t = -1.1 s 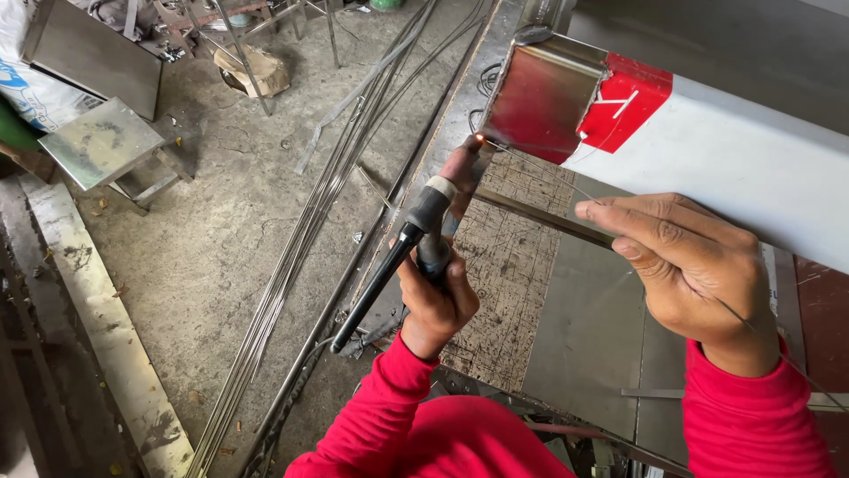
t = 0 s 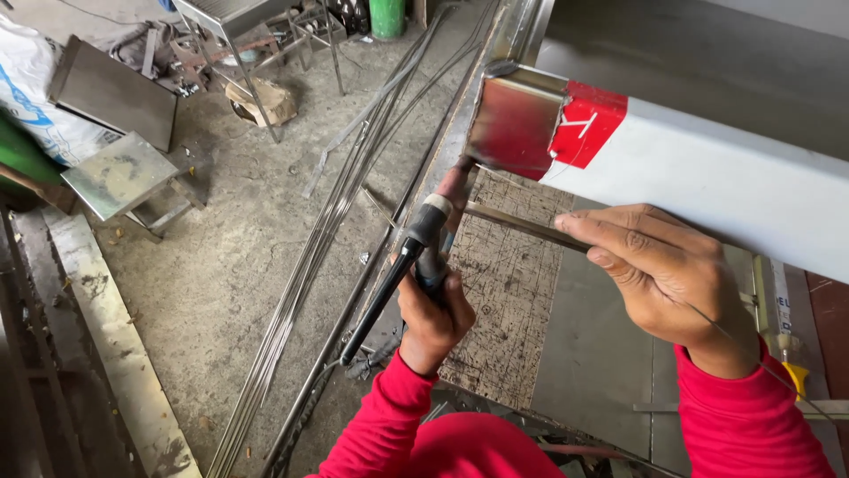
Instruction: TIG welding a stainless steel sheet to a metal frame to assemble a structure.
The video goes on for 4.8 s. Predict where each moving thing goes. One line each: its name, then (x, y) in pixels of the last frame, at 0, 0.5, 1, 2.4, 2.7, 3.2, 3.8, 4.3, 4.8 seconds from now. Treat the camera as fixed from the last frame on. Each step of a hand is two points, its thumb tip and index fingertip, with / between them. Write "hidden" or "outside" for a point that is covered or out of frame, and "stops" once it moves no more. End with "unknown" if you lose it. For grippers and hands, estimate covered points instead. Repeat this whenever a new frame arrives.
black TIG welding torch: (419, 236) (422, 231) (420, 233) (421, 233) (429, 234) (429, 232) (422, 234) (357, 297) (490, 364)
thin metal filler rod: (650, 276) (658, 275) (657, 276) (652, 274) (650, 274) (651, 274) (656, 270) (601, 317) (570, 395)
left hand: (452, 282)/(403, 262) (452, 279)/(406, 261) (448, 281)/(400, 265) (448, 282)/(400, 264) (454, 281)/(406, 263) (453, 282)/(406, 262) (445, 286)/(400, 263) (378, 346)/(363, 313) (485, 397)/(477, 364)
right hand: (594, 250)/(569, 225) (594, 249)/(571, 222) (596, 248)/(572, 221) (594, 247)/(571, 219) (594, 245)/(572, 223) (590, 245)/(568, 222) (600, 252)/(572, 225) (558, 312)/(539, 294) (515, 361)/(502, 363)

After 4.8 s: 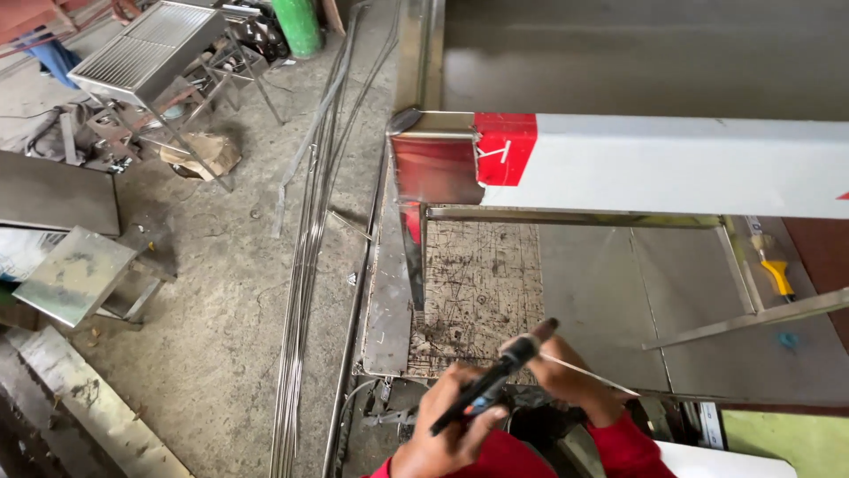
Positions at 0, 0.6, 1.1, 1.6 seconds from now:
black TIG welding torch: (494, 377) (592, 363) (645, 363) (638, 361)
thin metal filler rod: (578, 370) hidden hidden (667, 418)
left hand: (497, 412)/(481, 380) (586, 392)/(584, 367) (648, 392)/(643, 378) (645, 390)/(638, 371)
right hand: (518, 355)/(508, 358) (539, 381)/(534, 371) (592, 390)/(592, 393) (599, 382)/(602, 395)

